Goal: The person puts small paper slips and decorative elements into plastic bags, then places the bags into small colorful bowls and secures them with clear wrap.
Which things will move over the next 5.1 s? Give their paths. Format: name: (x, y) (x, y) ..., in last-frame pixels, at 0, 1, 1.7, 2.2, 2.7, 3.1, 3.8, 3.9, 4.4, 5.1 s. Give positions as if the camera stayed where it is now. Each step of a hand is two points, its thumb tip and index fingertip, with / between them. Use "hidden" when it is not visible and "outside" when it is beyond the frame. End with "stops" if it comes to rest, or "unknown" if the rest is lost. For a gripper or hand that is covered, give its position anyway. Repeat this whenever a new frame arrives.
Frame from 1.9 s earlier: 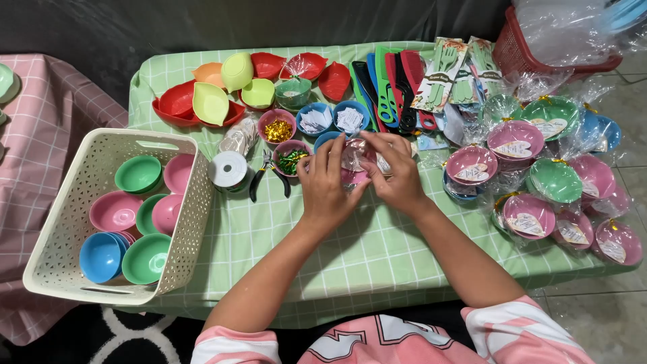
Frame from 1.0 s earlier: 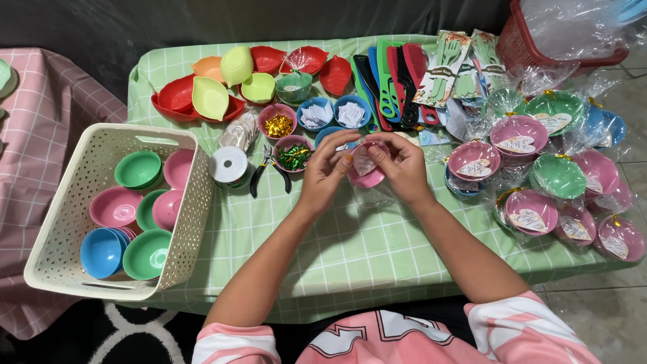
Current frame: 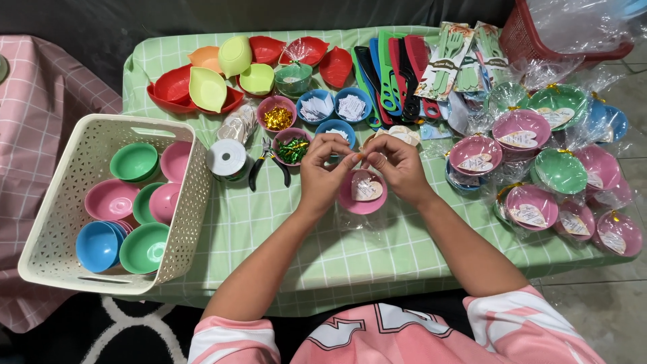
pink bowl with heart tag in clear bag: (362, 190) (355, 169) (368, 168) (356, 171) (359, 173) (360, 173) (367, 180) (363, 183) (351, 201) (365, 165)
left hand: (360, 153)/(353, 152) (390, 186)/(335, 121) (364, 153)/(355, 133) (330, 134)/(341, 124) (358, 147)/(356, 141) (341, 136)/(347, 134) (345, 141)/(349, 142) (324, 133)/(336, 137) (344, 146)/(341, 165) (366, 147)/(361, 132)
right hand: (365, 155)/(360, 156) (373, 147)/(384, 143) (387, 136)/(409, 101) (361, 166)/(373, 112) (367, 140)/(360, 138) (371, 139)/(360, 141) (378, 139)/(361, 151) (372, 140)/(358, 154) (347, 172)/(345, 179) (380, 140)/(363, 138)

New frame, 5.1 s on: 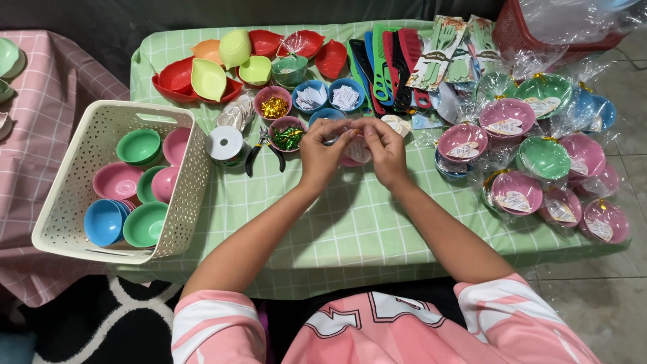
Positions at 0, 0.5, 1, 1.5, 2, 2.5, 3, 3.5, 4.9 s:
pink bowl with heart tag in clear bag: (354, 150) (355, 159) (356, 173) (348, 178) (348, 163) (349, 170) (354, 160) (357, 169) (351, 157)
left hand: (355, 132)/(350, 119) (355, 137)/(353, 129) (352, 137)/(351, 138) (339, 129)/(343, 130) (350, 139)/(346, 136) (349, 143)/(347, 142) (351, 138)/(346, 130) (349, 139)/(347, 136) (347, 135)/(348, 129)
right hand: (367, 124)/(352, 123) (371, 131)/(355, 128) (360, 138)/(355, 152) (348, 147)/(346, 159) (357, 137)/(354, 147) (349, 151)/(351, 153) (363, 136)/(361, 145) (350, 150)/(354, 152) (353, 153)/(355, 151)

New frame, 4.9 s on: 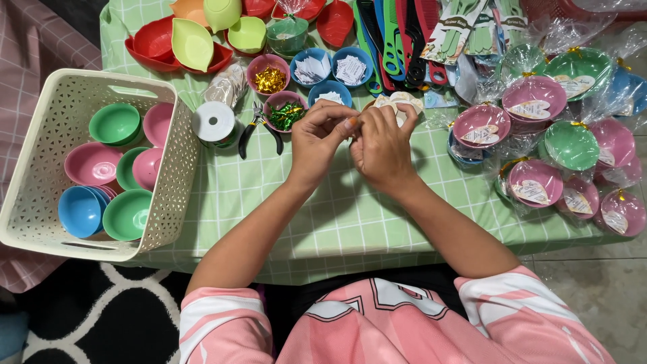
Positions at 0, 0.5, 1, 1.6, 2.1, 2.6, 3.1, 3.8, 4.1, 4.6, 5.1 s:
pink bowl with heart tag in clear bag: (357, 142) (369, 142) (373, 147) (360, 147) (366, 164) (371, 167) (367, 164) (366, 172) (366, 171) (362, 177) (365, 165)
left hand: (355, 118)/(357, 111) (360, 120)/(361, 102) (369, 136)/(384, 118) (363, 128)/(373, 119) (374, 142)/(383, 135) (380, 145)/(389, 146) (368, 135)/(381, 134) (374, 143)/(379, 154) (368, 134)/(383, 152) (367, 154)/(382, 161) (370, 136)/(381, 144)
right hand: (359, 136)/(361, 134) (378, 117)/(359, 117) (371, 118)/(353, 106) (352, 134)/(352, 92) (383, 123)/(367, 111) (385, 117)/(383, 117) (379, 127)/(379, 85) (365, 139)/(361, 111) (372, 129)/(376, 105) (365, 140)/(367, 110) (375, 119)/(386, 101)

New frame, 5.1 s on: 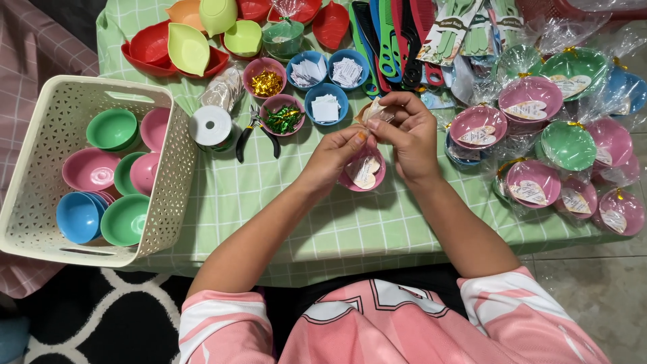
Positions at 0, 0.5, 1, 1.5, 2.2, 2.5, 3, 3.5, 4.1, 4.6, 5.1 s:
pink bowl with heart tag in clear bag: (362, 167) (356, 164) (361, 159) (256, 140) (233, 145) (237, 142) (242, 142) (257, 149) (277, 154) (278, 160) (280, 174)
gold twist tie: hidden hidden hidden hidden hidden hidden hidden (274, 109) (275, 126) (281, 139) (287, 152)
left hand: (367, 137)/(378, 146) (359, 133)/(368, 146) (361, 132)/(366, 153) (229, 102)/(252, 119) (203, 113)/(225, 126) (208, 115)/(227, 123) (216, 115)/(233, 124) (237, 117)/(259, 117) (265, 126)/(278, 121) (272, 128)/(274, 116) (287, 148)/(266, 118)
right hand: (372, 120)/(382, 102) (358, 124)/(365, 104) (364, 118)/(371, 95) (435, 73)/(424, 77) (291, 122)/(295, 124) (291, 114)/(283, 104) (286, 109)/(283, 101) (283, 114)/(276, 105) (280, 127)/(277, 105) (277, 128)/(267, 98) (283, 159)/(270, 137)

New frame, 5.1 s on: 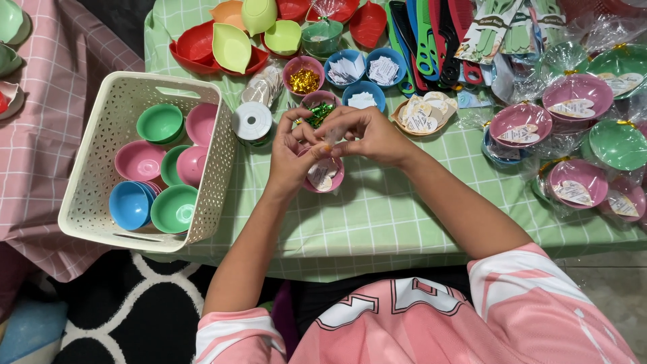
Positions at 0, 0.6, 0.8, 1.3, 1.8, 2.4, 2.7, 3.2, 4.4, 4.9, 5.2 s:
pink bowl with heart tag in clear bag: (322, 170) (323, 160) (321, 158) (323, 152) (321, 160) (314, 148) (318, 146) (328, 151) (332, 155) (331, 155) (330, 164)
gold twist tie: (330, 149) (323, 136) (320, 135) (318, 136) (319, 142) (327, 137) hidden hidden hidden hidden (325, 138)
left hand: (329, 145)/(309, 115) (313, 128)/(311, 121) (314, 132)/(321, 129) (311, 137)/(313, 134) (308, 143)/(312, 142) (329, 145)/(331, 148) (349, 151)/(342, 146) (333, 138)/(324, 131) (320, 131)/(317, 132) (321, 127)/(322, 130) (317, 133)/(323, 137)
right hand: (327, 155)/(317, 134) (324, 139)/(325, 131) (325, 133)/(326, 132) (325, 135)/(323, 141) (321, 141)/(324, 138) (325, 132)/(328, 124) (332, 122)/(334, 115) (328, 128)/(326, 120) (318, 141)/(327, 129) (328, 132)/(329, 131) (330, 133)/(330, 134)

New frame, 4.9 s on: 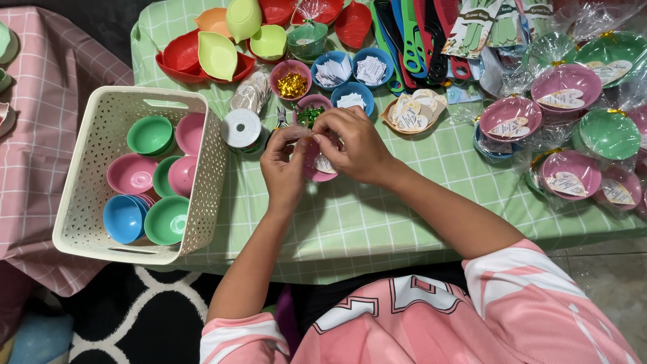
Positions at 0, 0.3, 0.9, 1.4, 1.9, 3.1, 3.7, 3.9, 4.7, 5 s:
pink bowl with heart tag in clear bag: (320, 160) (319, 169) (315, 168) (320, 170) (315, 162) (317, 162) (333, 163) (357, 166) (408, 149) (400, 150)
gold twist tie: hidden (313, 143) (316, 141) (313, 141) (312, 134) hidden hidden hidden (409, 119) (402, 120)
left hand: (308, 132)/(309, 135) (305, 138)/(311, 142) (300, 142)/(304, 151) (308, 138)/(308, 143) (298, 133)/(300, 136) (303, 137)/(306, 138) (322, 136)/(321, 135) (348, 140)/(342, 133) (405, 119)/(405, 119) (395, 114)/(393, 118)
right hand: (316, 136)/(317, 135) (318, 138)/(318, 139) (321, 136)/(318, 133) (322, 139)/(319, 141) (319, 130)/(314, 129) (316, 141)/(314, 138) (326, 125)/(318, 124) (346, 117)/(338, 115) (413, 89)/(416, 87) (411, 91)/(438, 67)

